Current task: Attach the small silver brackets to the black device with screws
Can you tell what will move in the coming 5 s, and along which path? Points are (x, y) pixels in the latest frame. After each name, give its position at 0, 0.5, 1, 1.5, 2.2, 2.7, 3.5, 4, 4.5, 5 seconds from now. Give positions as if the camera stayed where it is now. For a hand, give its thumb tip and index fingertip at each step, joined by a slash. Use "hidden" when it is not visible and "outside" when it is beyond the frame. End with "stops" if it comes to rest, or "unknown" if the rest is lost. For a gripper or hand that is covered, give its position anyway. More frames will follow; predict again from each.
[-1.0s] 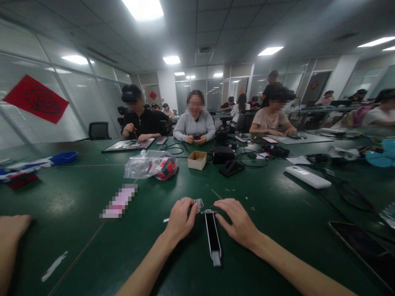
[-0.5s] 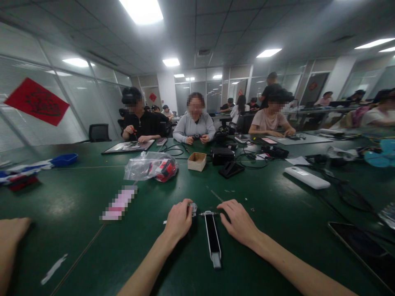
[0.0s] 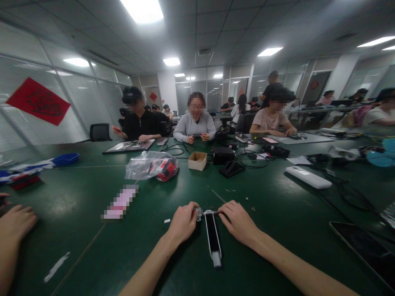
left hand: (196, 210)/(199, 209) (193, 209)/(196, 208) (194, 210)/(198, 210) (195, 211)/(198, 210) (198, 212)/(200, 212) (201, 218)/(201, 215) (200, 216)/(201, 214) (199, 215)/(201, 205) (200, 215)/(203, 208) (202, 216)/(204, 213)
right hand: (221, 213)/(217, 214) (220, 213)/(216, 213) (220, 213)/(217, 214) (220, 214)/(216, 214) (220, 214)/(216, 215) (221, 214)/(216, 216) (221, 215)/(216, 217) (220, 215)/(216, 216) (220, 214)/(217, 215) (228, 204)/(226, 204)

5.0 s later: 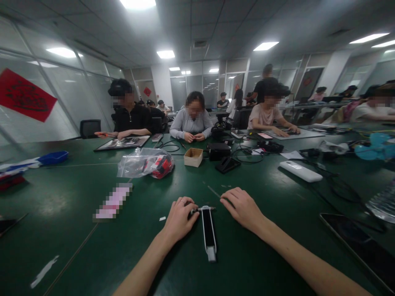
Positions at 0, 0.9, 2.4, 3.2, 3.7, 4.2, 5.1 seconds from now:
small silver bracket: hidden (233, 219) (220, 208) stops
right hand: (223, 200)/(221, 199) (233, 213)/(228, 214) (216, 208)/(215, 210) (216, 207)/(215, 211) (216, 210)/(216, 213) (215, 206)/(216, 212) (218, 210)/(216, 212)

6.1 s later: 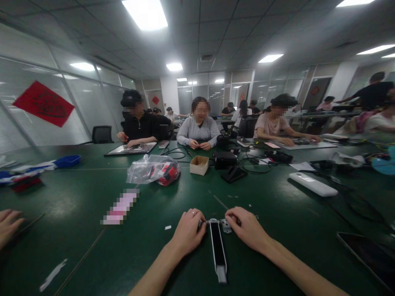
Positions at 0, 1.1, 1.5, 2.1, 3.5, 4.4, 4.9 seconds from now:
right hand: (229, 216)/(227, 219) (261, 216)/(255, 214) (260, 220)/(257, 220) (229, 221)/(225, 224) (237, 210)/(234, 209) (240, 209)/(238, 209) (230, 216)/(224, 216)

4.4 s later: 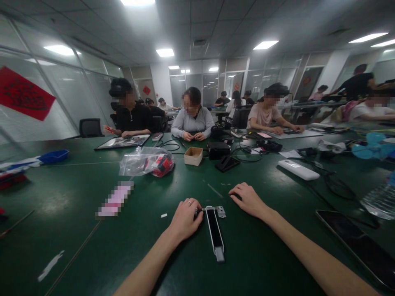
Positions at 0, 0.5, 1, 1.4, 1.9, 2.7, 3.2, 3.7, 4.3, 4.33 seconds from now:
left hand: (201, 212)/(201, 213) (201, 210)/(201, 208) (208, 216)/(206, 215) (202, 211)/(205, 206) stops
right hand: (231, 196)/(229, 196) (221, 201)/(216, 202) (214, 214)/(207, 213) (216, 208)/(210, 207) (221, 204)/(218, 205) (220, 208)/(219, 210) stops

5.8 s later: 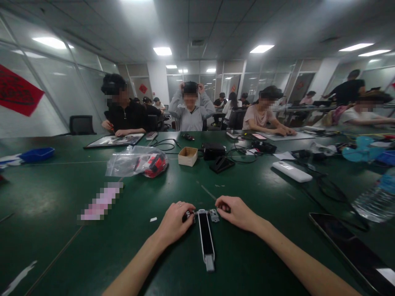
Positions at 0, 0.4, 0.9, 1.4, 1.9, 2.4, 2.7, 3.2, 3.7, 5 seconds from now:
right hand: (218, 209)/(216, 208) (216, 212)/(213, 211) (214, 212)/(212, 212) (213, 212)/(211, 213) (214, 213)/(211, 213) (214, 214)/(212, 211) (214, 212)/(212, 212) (215, 208)/(211, 210) (218, 208)/(213, 211) (223, 199)/(221, 200)

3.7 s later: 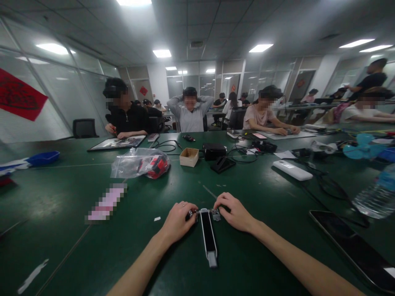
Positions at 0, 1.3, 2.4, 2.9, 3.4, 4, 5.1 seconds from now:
right hand: (220, 207)/(215, 210) (224, 198)/(223, 199) (215, 207)/(215, 210) (215, 212)/(213, 213) stops

